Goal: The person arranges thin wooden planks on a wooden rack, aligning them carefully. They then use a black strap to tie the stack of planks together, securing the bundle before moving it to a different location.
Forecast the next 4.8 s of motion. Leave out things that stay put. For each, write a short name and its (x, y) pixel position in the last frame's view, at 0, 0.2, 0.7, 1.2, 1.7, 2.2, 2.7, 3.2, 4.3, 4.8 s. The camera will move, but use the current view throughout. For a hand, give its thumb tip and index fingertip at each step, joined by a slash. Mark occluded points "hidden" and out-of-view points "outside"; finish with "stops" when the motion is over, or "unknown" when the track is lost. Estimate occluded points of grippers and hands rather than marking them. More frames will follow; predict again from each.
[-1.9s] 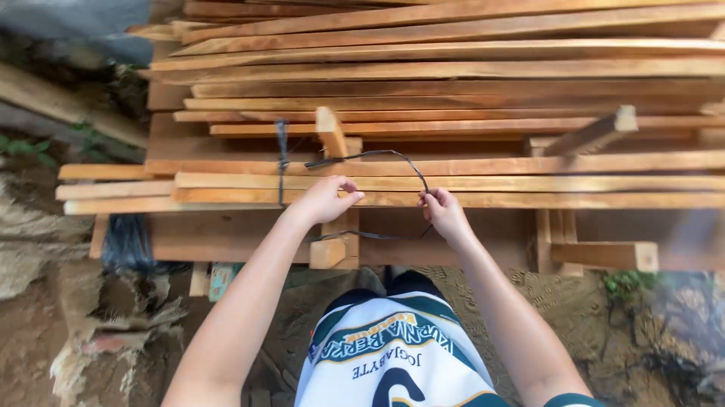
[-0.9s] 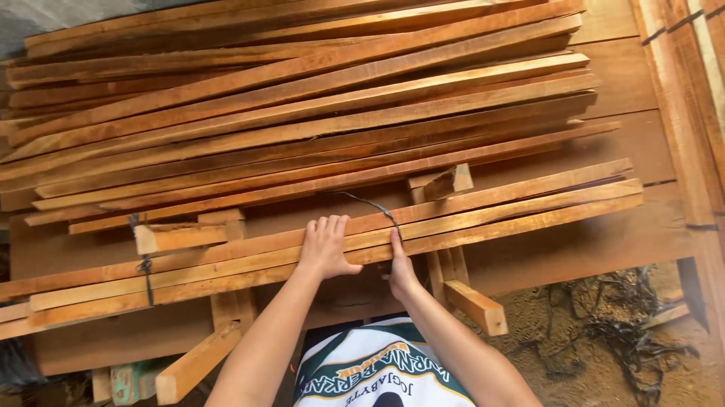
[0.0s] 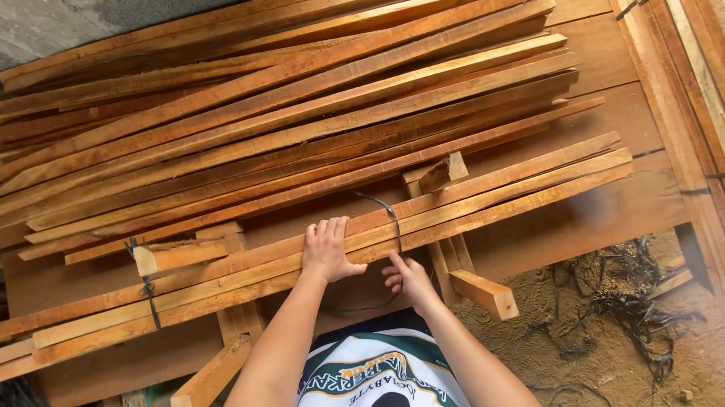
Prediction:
black strap: (400, 249) (405, 254) (342, 307) (368, 207) (372, 196) (385, 230) (373, 225) (376, 211) (392, 194) (392, 195)
left hand: (365, 266)/(345, 218) (364, 270)/(345, 221) (332, 233)/(340, 217) (357, 206)/(345, 217) (377, 193)/(375, 195) (366, 194)/(377, 200) (359, 188)/(369, 196) (366, 183)/(376, 192) (389, 173)/(391, 185) (387, 175)/(387, 185)
right hand: (394, 251)/(393, 263) (406, 246)/(398, 250) (380, 310)/(383, 320) (393, 251)/(386, 253) (384, 267)/(382, 274) (383, 207)/(394, 229) (416, 191)/(387, 186) (381, 226)/(382, 223) (395, 203)/(391, 201) (396, 202)/(388, 198)

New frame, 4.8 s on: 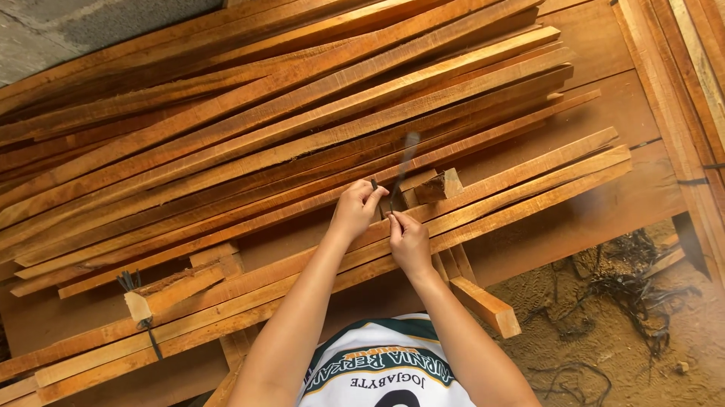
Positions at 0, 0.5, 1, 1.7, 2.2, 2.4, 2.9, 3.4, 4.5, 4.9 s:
left hand: (382, 191)/(383, 200) (388, 197)/(386, 200) (388, 192)/(391, 207) (386, 212)/(386, 208) (389, 209)/(385, 207) (384, 205)/(382, 205) (381, 196)/(383, 204) (384, 190)/(388, 203) (387, 274)/(368, 221) (386, 273)/(365, 223)
right hand: (393, 218)/(385, 214) (380, 214)/(375, 217) (386, 205)/(381, 204) (395, 219)/(385, 203) (391, 228)/(384, 231) (386, 222)/(382, 219) (385, 209)/(385, 214) (392, 202)/(384, 207) (399, 224)/(394, 241) (388, 215)/(387, 230)

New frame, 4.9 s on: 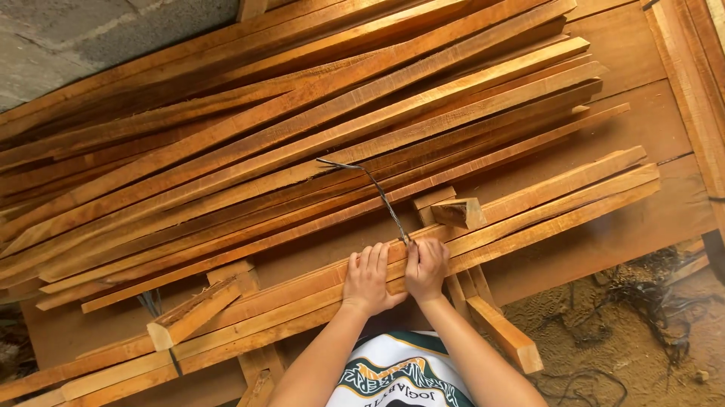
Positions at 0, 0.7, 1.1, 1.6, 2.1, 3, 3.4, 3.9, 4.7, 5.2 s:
black strap: (407, 240) (412, 230) (402, 232) (403, 237) (409, 240) (407, 239) (407, 234) (397, 220) (406, 232) (404, 232)
left hand: (405, 295)/(386, 244) (408, 230)/(410, 242) (392, 209)/(399, 215) (389, 213)/(396, 219) (405, 209)/(406, 224) (398, 211)/(405, 221) (398, 207)/(406, 218) (390, 204)/(396, 210) (403, 235)/(405, 226) (402, 234)/(402, 231)
right hand: (411, 242)/(409, 257) (417, 235)/(406, 252) (409, 241)/(404, 247) (410, 258)/(408, 268) (408, 260)/(408, 269) (408, 259)/(407, 267) (412, 240)/(403, 247) (399, 226)/(403, 228) (403, 227)/(405, 229) (407, 238)/(398, 232)

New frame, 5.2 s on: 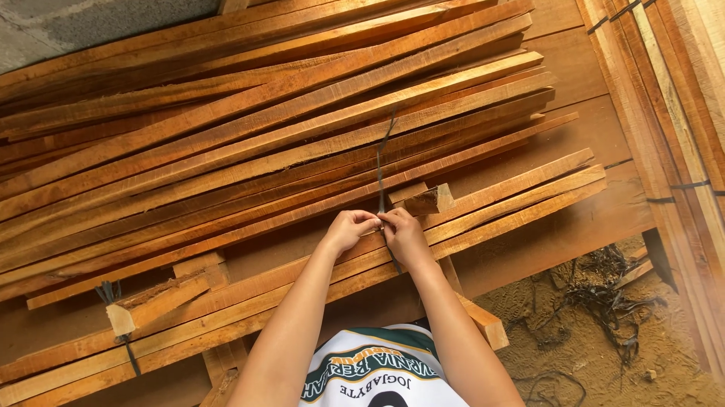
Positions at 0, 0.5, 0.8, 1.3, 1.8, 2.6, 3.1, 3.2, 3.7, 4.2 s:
black strap: (382, 220) (381, 226) (383, 225) (391, 236) (392, 231) (388, 234) (386, 230) (385, 231) (393, 238) (411, 294)
left hand: (379, 224)/(380, 221) (377, 224)/(378, 222) (377, 224)/(378, 222) (368, 224)/(369, 224) (378, 204)/(378, 207) (377, 195)/(375, 196) (382, 221)/(379, 220) (383, 224)/(381, 221) (385, 231)/(383, 226) (342, 228)/(344, 217)
right hand: (385, 225)/(376, 219) (386, 227)/(385, 235) (377, 233)/(383, 229) (400, 249)/(408, 252) (408, 231)/(404, 232) (408, 250)/(414, 236) (383, 211)/(384, 211) (380, 210)/(382, 209) (377, 207)/(379, 208) (339, 191)/(346, 188)

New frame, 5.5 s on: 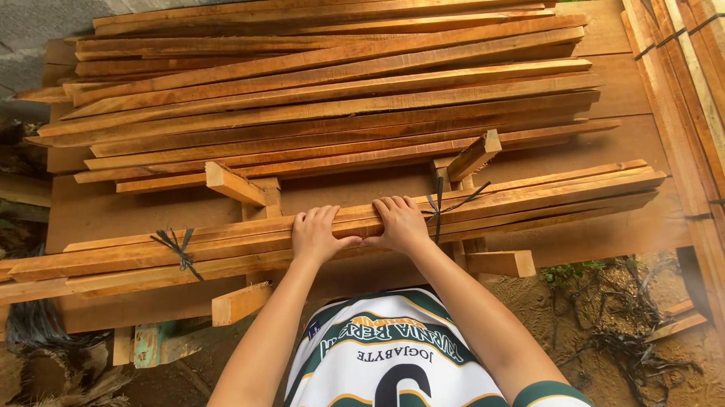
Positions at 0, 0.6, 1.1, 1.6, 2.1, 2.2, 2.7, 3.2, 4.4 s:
bundle of thin wooden planks: (346, 230) (340, 247) (338, 249) (339, 250) (341, 249) stops
left hand: (356, 240)/(338, 208) (340, 267)/(337, 230) (330, 266)/(338, 233) (332, 267)/(338, 235) (336, 268)/(339, 233) (339, 267)/(340, 231) (340, 271)/(340, 233) (342, 274)/(340, 234) (350, 269)/(345, 230)
right hand: (368, 244)/(374, 202) (376, 263)/(376, 225) (378, 270)/(376, 230) (376, 268)/(377, 230) (375, 270)/(381, 230) (375, 268)/(379, 229) (378, 267)/(379, 230) stops

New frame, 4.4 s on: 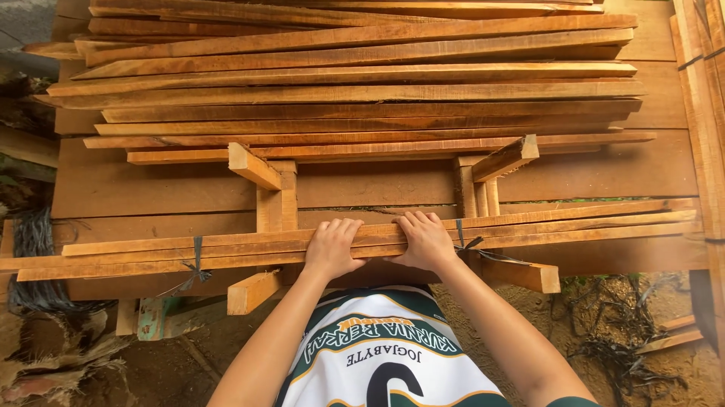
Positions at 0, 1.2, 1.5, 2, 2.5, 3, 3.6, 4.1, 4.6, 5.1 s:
bundle of thin wooden planks: (357, 242) (357, 241) (356, 242) (356, 242) (356, 244) (354, 240) (331, 236) (337, 236) (331, 235) (345, 241)
left hand: (361, 264)/(359, 223) (361, 262)/(360, 222) (361, 262)/(361, 221) (359, 263)/(359, 221) (367, 263)/(359, 227) (348, 246)/(334, 223) (186, 293)/(208, 284) (165, 247)/(200, 249) (159, 251)/(195, 254) (320, 273)/(332, 268)
right hand: (392, 261)/(395, 222) (393, 259)/(394, 220) (393, 260)/(394, 220) (390, 262)/(392, 222) (391, 265)/(393, 223) (381, 256)/(391, 218) (247, 223)/(256, 208) (200, 235)/(221, 241) (204, 224)/(213, 229) (337, 233)/(358, 230)

